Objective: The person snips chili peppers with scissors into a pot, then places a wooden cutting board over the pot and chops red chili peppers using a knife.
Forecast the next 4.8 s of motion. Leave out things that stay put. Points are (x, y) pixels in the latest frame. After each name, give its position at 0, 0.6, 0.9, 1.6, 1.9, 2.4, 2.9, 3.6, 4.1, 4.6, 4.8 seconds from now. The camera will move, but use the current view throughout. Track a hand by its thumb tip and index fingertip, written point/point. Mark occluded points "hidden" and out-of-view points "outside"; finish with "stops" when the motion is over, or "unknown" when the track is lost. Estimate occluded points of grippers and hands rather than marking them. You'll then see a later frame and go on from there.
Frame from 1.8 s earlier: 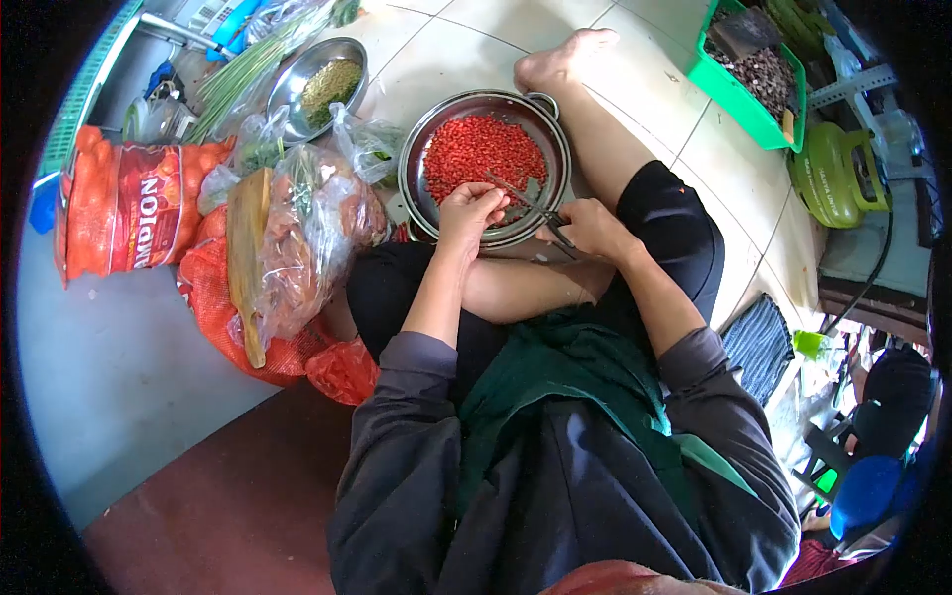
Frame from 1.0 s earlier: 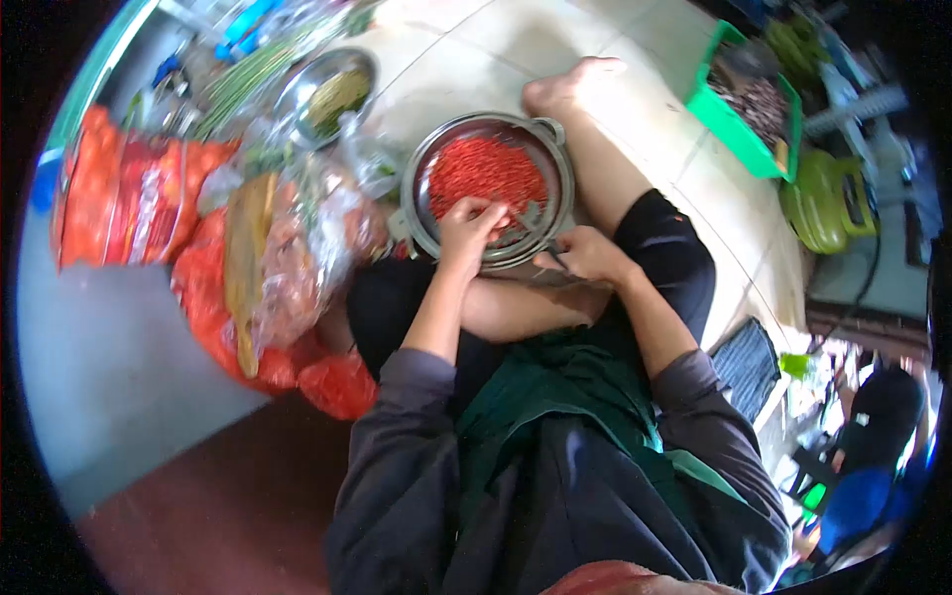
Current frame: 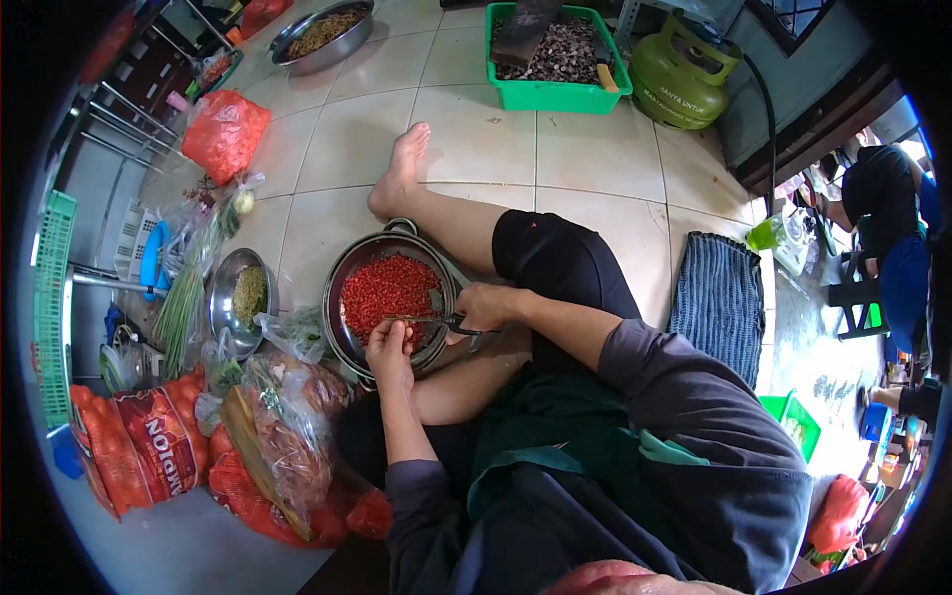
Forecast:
handful of red chili peppers: (408, 335) (409, 333) (404, 334) (404, 333) (405, 332) (404, 333) (402, 332) (405, 330) (387, 334) (396, 334) (403, 331)
left hand: (397, 321)/(394, 321) (400, 323)/(396, 323) (397, 322)/(391, 323) (396, 323)/(387, 322) (397, 323)/(389, 322) (395, 322)/(386, 322) (391, 322)/(382, 320) (393, 322)/(382, 320) (372, 324)/(382, 318) (387, 325)/(381, 321) (395, 324)/(388, 320)

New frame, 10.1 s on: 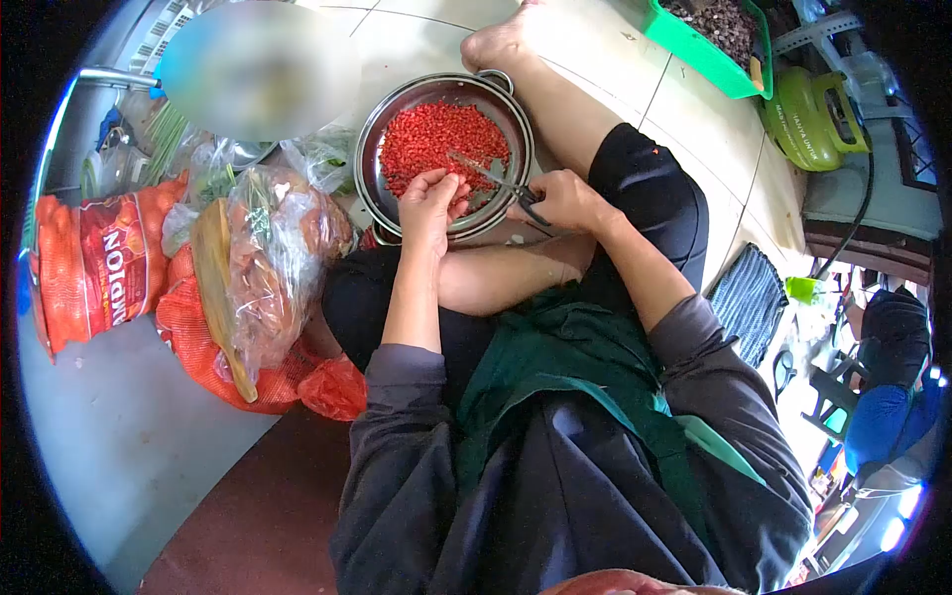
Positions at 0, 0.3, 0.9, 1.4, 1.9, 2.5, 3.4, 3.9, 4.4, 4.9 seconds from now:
black-handled scissors: (513, 189) (511, 194) (503, 195) (508, 201) (505, 181) (505, 175) (506, 175) (503, 169) (503, 196) (504, 204)
handful of red chili peppers: (458, 192) (463, 191) (467, 202) (459, 201) (445, 195) (428, 184) (436, 188) (437, 190) (445, 194) (455, 193)
left hand: (451, 175)/(448, 172) (459, 177)/(455, 173) (464, 182)/(460, 179) (456, 179)/(454, 174) (435, 173)/(433, 167) (425, 168)/(423, 162) (435, 170)/(433, 164) (429, 167)/(429, 161) (440, 180)/(441, 176) (457, 185)/(459, 183)
right hand: (511, 214)/(534, 205) (509, 222)/(535, 210) (508, 226)/(527, 208) (509, 236)/(525, 221) (510, 214)/(532, 194) (524, 206)/(531, 186) (523, 205)/(538, 182) (523, 202)/(536, 180) (502, 228)/(523, 214) (502, 230)/(527, 221)

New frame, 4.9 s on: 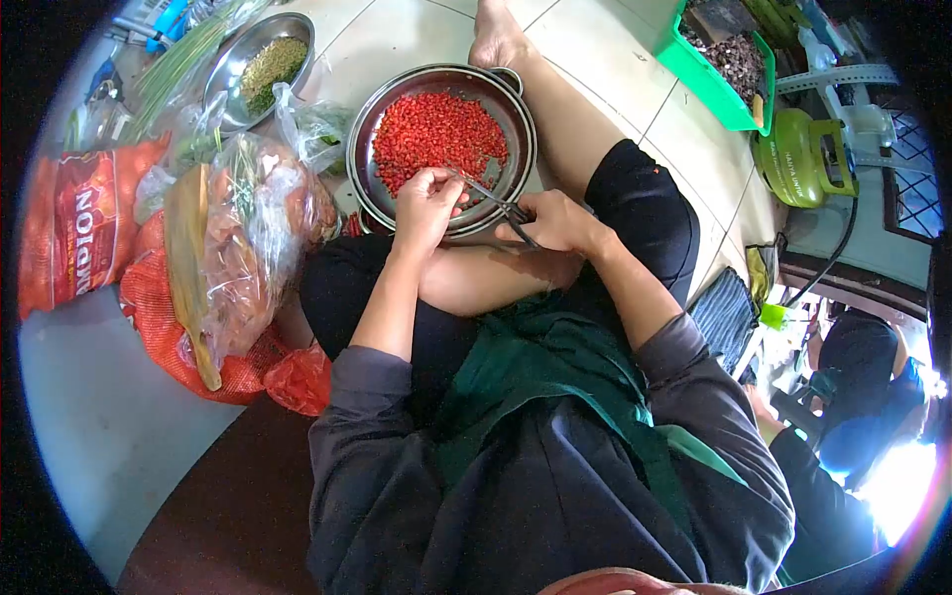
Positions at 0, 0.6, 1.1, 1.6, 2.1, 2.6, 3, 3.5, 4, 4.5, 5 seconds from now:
black-handled scissors: (504, 205) (507, 203) (505, 197) (503, 195) (543, 182) (650, 155) (646, 156) (638, 155) (584, 171) (499, 197) (493, 197)
handful of red chili peppers: (455, 187) (455, 186) (453, 183) (455, 193) (389, 191) hidden hidden hidden hidden (438, 196) (443, 186)
left hand: (459, 180)/(461, 178) (456, 173)/(454, 172) (454, 171)/(452, 172) (456, 178)/(449, 171) (398, 163)/(400, 155) (385, 161)/(381, 161) (394, 169)/(392, 170) (390, 168)/(390, 171) (412, 169)/(405, 155) (438, 177)/(435, 170) (437, 169)/(437, 167)
right hand: (501, 232)/(523, 226) (504, 228)/(525, 220) (503, 228)/(519, 218) (503, 224)/(520, 211) (557, 217)/(572, 196) (642, 202)/(646, 184) (642, 204)/(644, 183) (636, 201)/(640, 180) (605, 213)/(607, 183) (494, 230)/(520, 218) (485, 229)/(511, 218)

